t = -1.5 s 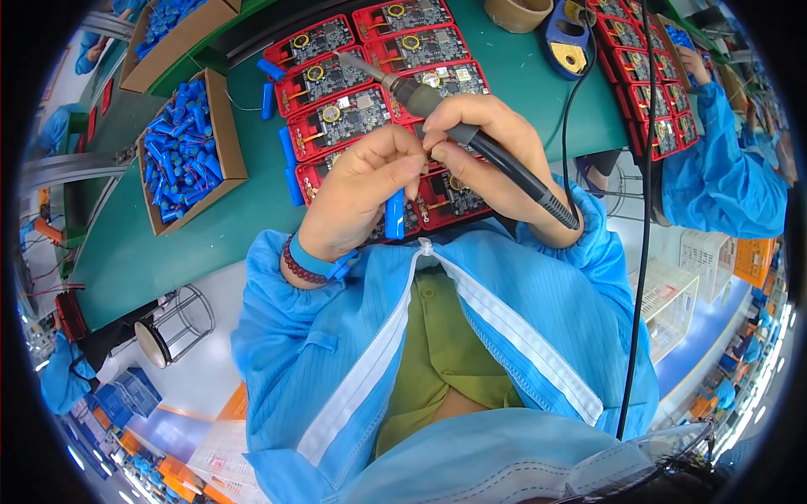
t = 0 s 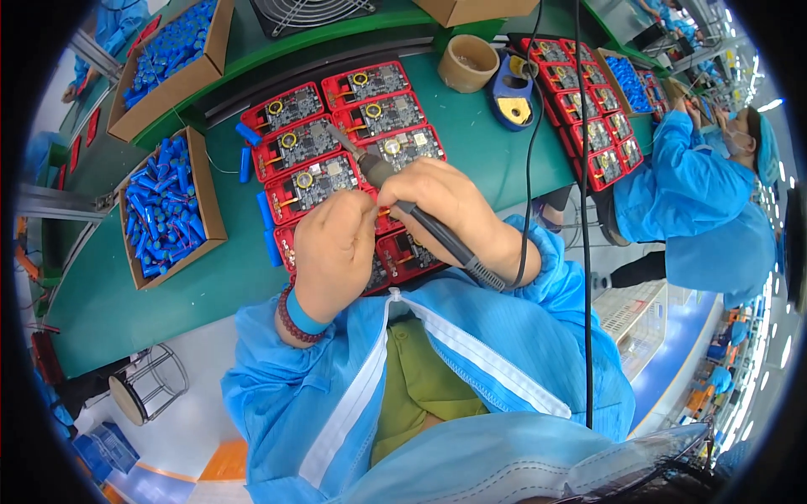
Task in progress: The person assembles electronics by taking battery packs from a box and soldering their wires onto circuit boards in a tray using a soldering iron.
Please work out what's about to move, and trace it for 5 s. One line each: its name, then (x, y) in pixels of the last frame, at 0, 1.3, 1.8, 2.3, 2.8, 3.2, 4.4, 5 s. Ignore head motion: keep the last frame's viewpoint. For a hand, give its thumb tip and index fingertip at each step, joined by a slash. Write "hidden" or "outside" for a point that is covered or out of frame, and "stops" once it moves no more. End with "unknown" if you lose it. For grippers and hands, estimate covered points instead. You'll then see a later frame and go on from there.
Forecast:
black soldering iron: (416, 212) (506, 256) (498, 249) (502, 250) (500, 248) (495, 248) (511, 155) (509, 162)
left hand: (366, 212)/(367, 208) (396, 245)/(390, 244) (394, 237)/(388, 238) (396, 238)/(389, 240) (395, 241)/(391, 240) (391, 245)/(390, 242) (284, 226)/(281, 228) (170, 177)/(161, 166)
right hand: (404, 209)/(391, 196) (491, 262)/(487, 252) (479, 251)/(477, 245) (490, 254)/(486, 245) (481, 247)/(476, 242) (475, 249)/(472, 242) (528, 179)/(510, 153) (520, 178)/(503, 155)

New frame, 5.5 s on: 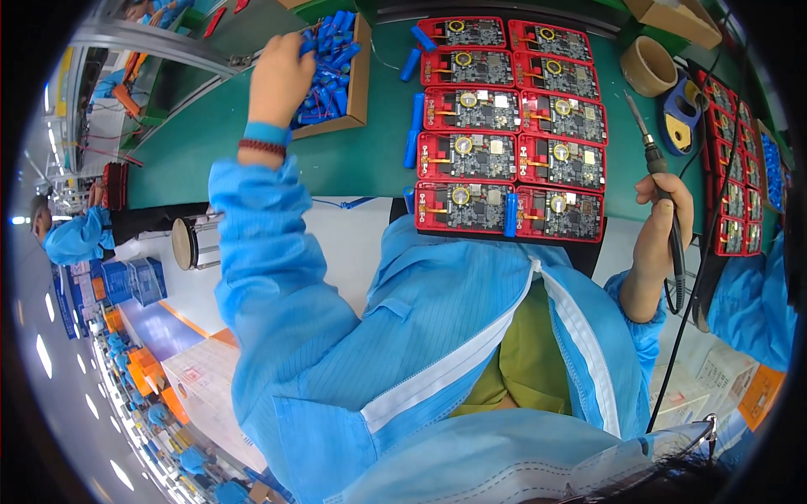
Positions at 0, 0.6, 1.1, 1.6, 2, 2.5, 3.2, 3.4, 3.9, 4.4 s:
black soldering iron: (662, 186) (585, 189) (597, 195) (587, 190) (584, 189) (731, 52) (643, 215) (636, 207) (632, 197) (632, 196)
blue battery pack: hidden (538, 182) (530, 216) (535, 216) (505, 200) (470, 184) hidden hidden hidden hidden
left hand: (306, 51)/(299, 41) (537, 160)/(544, 159) (553, 171)/(556, 175) (550, 178)/(551, 177) (550, 176)/(550, 174) (482, 129)/(482, 131) (523, 159)/(516, 160) (533, 143)/(530, 144) stops
right hand: (664, 200)/(658, 174) (547, 182)/(561, 153) (566, 182)/(575, 163) (568, 182)/(573, 161) (572, 193)/(576, 164) unknown

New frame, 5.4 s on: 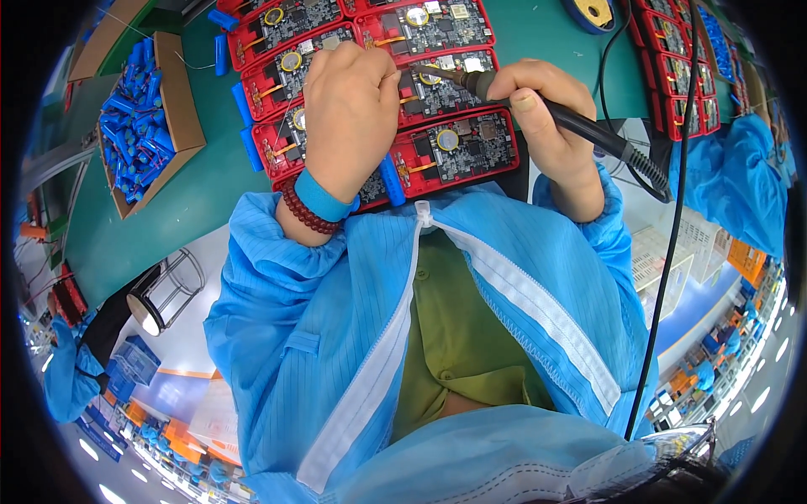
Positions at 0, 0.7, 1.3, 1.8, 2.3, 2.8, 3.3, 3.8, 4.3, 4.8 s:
black soldering iron: (542, 106) (569, 77) (572, 52) (573, 52) (592, 69) (449, 110) (480, 104) (497, 79) (496, 100) (512, 101)
blue battery pack: hidden hidden hidden hidden (93, 160) (375, 139) (396, 170) (412, 132) (415, 154) hidden
right hand: (508, 96)/(497, 89) (574, 88)/(543, 39) (588, 72)/(566, 37) (587, 70)/(565, 36) (599, 87)/(577, 53) (394, 131)/(379, 90) (421, 109)/(407, 84) (433, 99)/(433, 55) (448, 102)/(448, 67) (456, 112)/(455, 81)

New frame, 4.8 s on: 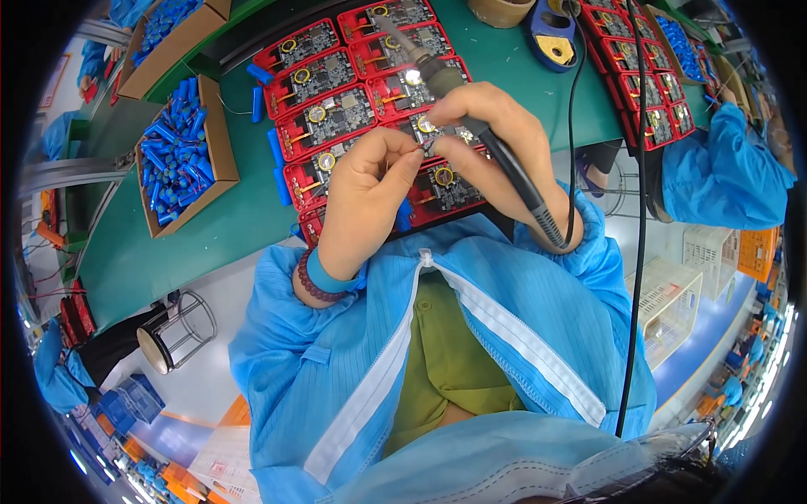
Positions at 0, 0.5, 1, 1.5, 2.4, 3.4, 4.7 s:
black soldering iron: (479, 127) (454, 165) outside (544, 54) (493, 79) (493, 77) (552, 57)
left hand: (419, 155)/(417, 155) (412, 165)/(411, 163) (320, 123)/(320, 127) (358, 91)/(353, 96) (387, 77)/(380, 83) (386, 80)/(383, 82) (360, 74)/(358, 73)
right hand: (442, 143)/(436, 117) (449, 174)/(425, 149) unknown

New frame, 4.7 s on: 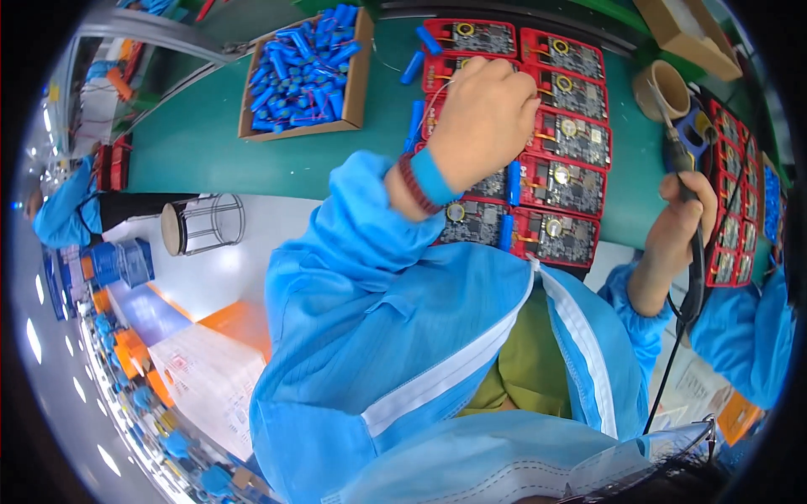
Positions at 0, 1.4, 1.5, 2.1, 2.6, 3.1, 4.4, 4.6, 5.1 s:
black soldering iron: (686, 183) (622, 177) (586, 159) (609, 174) (615, 175) (591, 178) (645, 125) (639, 116) (634, 112)
blue battery pack: hidden (463, 107) (504, 131) (542, 196) hidden hidden hidden hidden hidden
left hand: (531, 100)/(528, 97) (449, 95)/(449, 79) (495, 118)/(495, 104) (561, 157)/(566, 159) (558, 146)/(560, 150) (555, 161)/(557, 159) (534, 64)/(529, 65) stops
right hand: (696, 203)/(684, 171) (582, 179)/(601, 143) (543, 170)/(566, 127) (577, 157)/(588, 131) (573, 167)/(589, 136) (575, 169)/(584, 154) (625, 101)/(613, 103) (618, 91)/(605, 93) (618, 88)/(600, 92)

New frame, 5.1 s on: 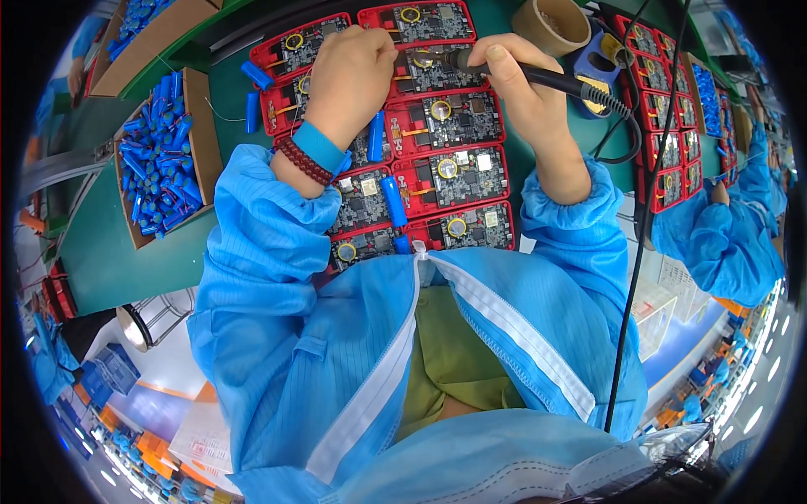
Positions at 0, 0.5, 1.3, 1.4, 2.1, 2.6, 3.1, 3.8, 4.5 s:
black soldering iron: (520, 71) (528, 73) (523, 71) (522, 71) (516, 73) (531, 73) (575, 105) (580, 107) (570, 113)
left hand: (392, 49)/(385, 51) (393, 50)/(386, 51) (393, 48)/(387, 50) (392, 51)/(386, 52) (387, 52)/(385, 53) (391, 52)/(386, 53) (391, 49)/(388, 49) (389, 42)/(382, 42) (143, 149)/(132, 150)

